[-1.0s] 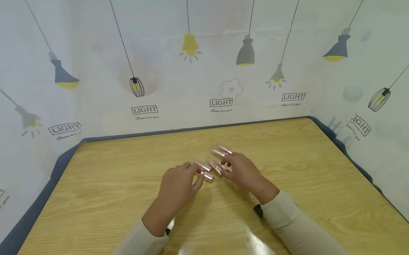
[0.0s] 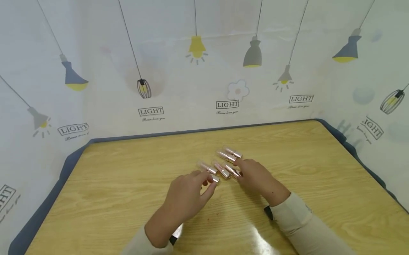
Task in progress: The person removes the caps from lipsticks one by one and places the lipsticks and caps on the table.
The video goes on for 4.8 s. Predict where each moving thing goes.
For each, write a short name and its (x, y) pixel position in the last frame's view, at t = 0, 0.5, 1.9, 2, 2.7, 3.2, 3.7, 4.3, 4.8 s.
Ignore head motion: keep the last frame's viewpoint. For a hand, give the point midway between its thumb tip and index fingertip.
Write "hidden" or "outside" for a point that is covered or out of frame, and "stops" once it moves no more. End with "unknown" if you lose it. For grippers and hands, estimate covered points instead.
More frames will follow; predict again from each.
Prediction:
rose-gold lipstick: (233, 171) (237, 174) (220, 187) (221, 188) (223, 193) (222, 193) (224, 190) (231, 189) (231, 192)
clear lipstick cap: (228, 168) (232, 170) (213, 186) (213, 187) (215, 192) (213, 192) (209, 190) stops
left hand: (214, 182) (217, 183) (217, 186) (218, 186) (219, 190) (218, 191) (214, 188) (213, 187) (211, 192)
right hand: (235, 171) (240, 175) (220, 190) (220, 190) (224, 194) (225, 194) (229, 191) stops

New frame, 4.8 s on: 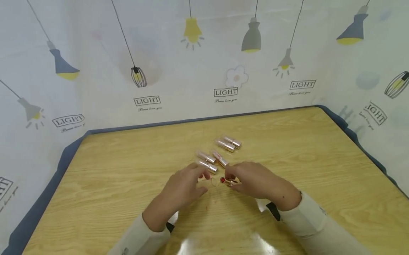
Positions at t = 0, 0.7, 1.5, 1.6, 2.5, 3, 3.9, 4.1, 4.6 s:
rose-gold lipstick: (229, 182) (228, 184) (216, 177) (215, 178) (214, 180) stops
right hand: (228, 182) (227, 184) (216, 179) (214, 180) (214, 181) (227, 157) (231, 142) stops

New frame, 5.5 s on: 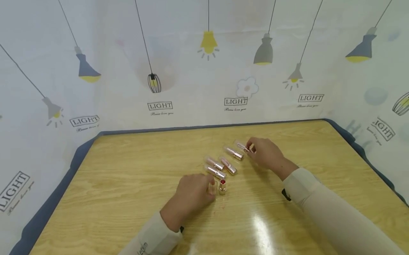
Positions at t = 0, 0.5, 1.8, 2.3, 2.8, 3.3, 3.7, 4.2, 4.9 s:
rose-gold lipstick: (245, 148) (237, 155) (228, 177) (230, 181) (230, 182) (231, 183) stops
clear lipstick cap: (239, 145) (229, 151) (220, 175) (222, 180) (223, 180) (223, 180) stops
left hand: (214, 187) (215, 187) (224, 174) (227, 180) stops
right hand: (246, 150) (236, 160) (229, 177) (228, 182) (230, 183) (230, 184) (232, 186) stops

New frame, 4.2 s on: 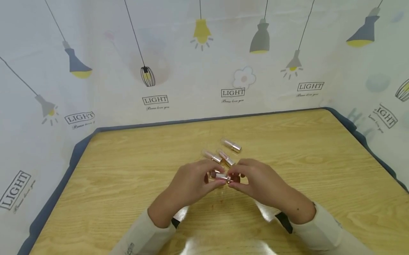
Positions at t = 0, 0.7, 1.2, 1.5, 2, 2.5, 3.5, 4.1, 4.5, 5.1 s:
rose-gold lipstick: (226, 178) (227, 179) (230, 176) (234, 174) (236, 173) (240, 173) (233, 182) (227, 185) (226, 186) (227, 189)
clear lipstick cap: (219, 176) (220, 177) (216, 173) (216, 173) (215, 170) (214, 169) (211, 171) (209, 176) (210, 184) (214, 192)
left hand: (224, 176) (224, 176) (222, 174) (221, 173) (219, 170) (219, 169) (216, 169) (215, 176) (215, 183) (217, 192)
right hand: (227, 180) (229, 180) (231, 178) (233, 176) (235, 175) (239, 176) (235, 184) (227, 187) (225, 188) (226, 192)

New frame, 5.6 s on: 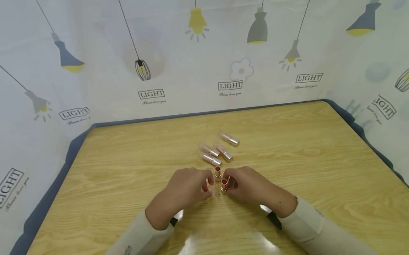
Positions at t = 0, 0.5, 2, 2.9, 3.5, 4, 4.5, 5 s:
left hand: (212, 188) (211, 186) (212, 181) (212, 170) (209, 169) stops
right hand: (225, 186) (229, 190) (226, 193) (245, 147) (232, 145) (234, 145) (235, 147) (230, 143)

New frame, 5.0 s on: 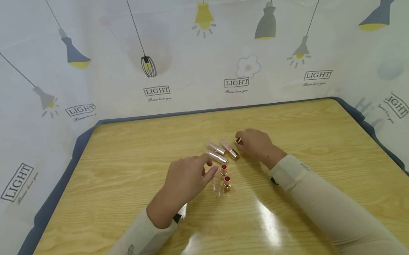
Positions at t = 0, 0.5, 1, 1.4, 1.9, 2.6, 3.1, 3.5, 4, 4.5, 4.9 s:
rose-gold lipstick with clear cap: (238, 140) (244, 147) (237, 148) (231, 149) (221, 151) (219, 162) stops
left hand: (214, 166) (214, 166) (214, 166) (213, 165) (213, 162) (215, 152) (222, 161) stops
right hand: (236, 141) (240, 147) (242, 150) (243, 147) (225, 157) (221, 169) (221, 168) (220, 170) (219, 168) stops

